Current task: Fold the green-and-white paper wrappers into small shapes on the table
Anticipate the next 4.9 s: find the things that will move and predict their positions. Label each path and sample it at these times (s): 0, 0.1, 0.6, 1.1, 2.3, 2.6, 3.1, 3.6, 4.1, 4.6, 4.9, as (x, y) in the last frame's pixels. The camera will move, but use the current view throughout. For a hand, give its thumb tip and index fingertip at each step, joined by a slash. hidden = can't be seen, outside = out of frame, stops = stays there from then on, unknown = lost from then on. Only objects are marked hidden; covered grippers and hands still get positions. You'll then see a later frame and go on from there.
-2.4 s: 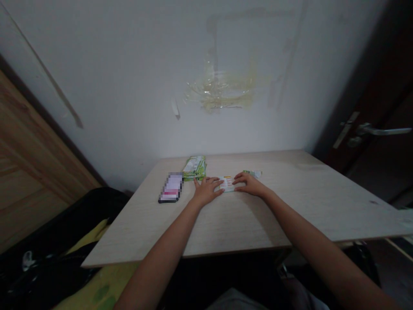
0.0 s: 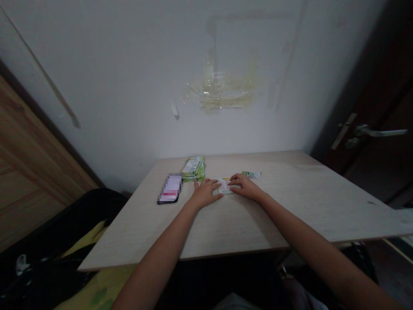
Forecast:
left hand: (223, 195)/(222, 185) (223, 195)/(222, 185) (222, 191)/(221, 188) (223, 189)/(221, 190) (222, 191)/(218, 186) (223, 195)/(221, 185) (222, 193)/(221, 187) (221, 188)/(219, 189) stops

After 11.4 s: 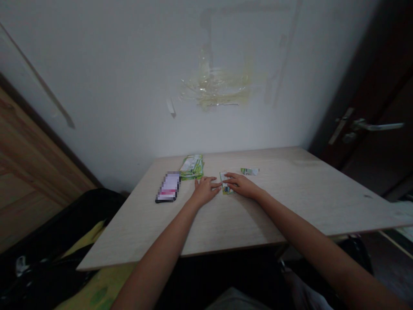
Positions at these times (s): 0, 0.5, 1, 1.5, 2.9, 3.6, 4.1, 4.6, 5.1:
right hand: (228, 185)/(222, 183) (228, 186)/(222, 183) (228, 186)/(222, 184) (229, 186)/(223, 182) (228, 188)/(223, 180) (230, 185)/(225, 183) (232, 189)/(226, 182) (234, 193)/(228, 181) (234, 189)/(230, 184)

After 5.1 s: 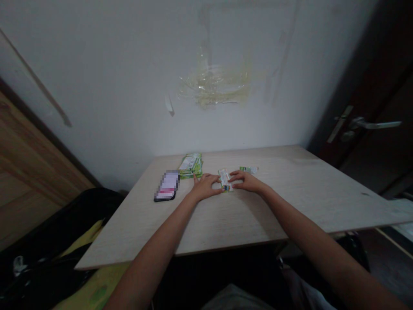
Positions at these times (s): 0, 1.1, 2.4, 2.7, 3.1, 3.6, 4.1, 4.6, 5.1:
right hand: (232, 188)/(229, 182) (229, 178)/(227, 179) (229, 179)/(224, 175) (229, 179)/(224, 175) (228, 179)/(224, 174) (231, 179)/(230, 179) (230, 175)/(227, 175) stops

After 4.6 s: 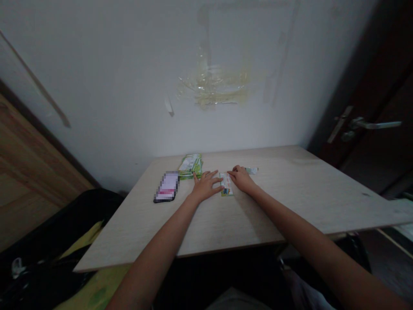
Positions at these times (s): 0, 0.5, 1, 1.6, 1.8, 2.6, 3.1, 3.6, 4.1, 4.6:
green-and-white paper wrapper: (226, 183) (226, 184) (226, 186) (228, 191) stops
left hand: (223, 188)/(223, 181) (224, 188)/(224, 180) (223, 189)/(223, 181) (218, 178)/(218, 178) (218, 179)/(218, 179) (217, 179)/(217, 180) (222, 184)/(223, 181) (222, 184)/(222, 181) (224, 187)/(222, 181) (225, 190)/(222, 181)
right hand: (230, 175)/(227, 173) (231, 175)/(228, 173) (230, 177)/(229, 174) (227, 177)/(228, 175) (228, 177)/(228, 175) (229, 177)/(228, 178) (230, 178)/(230, 175) (230, 177)/(230, 177) (231, 180)/(229, 177) (232, 186)/(230, 178)

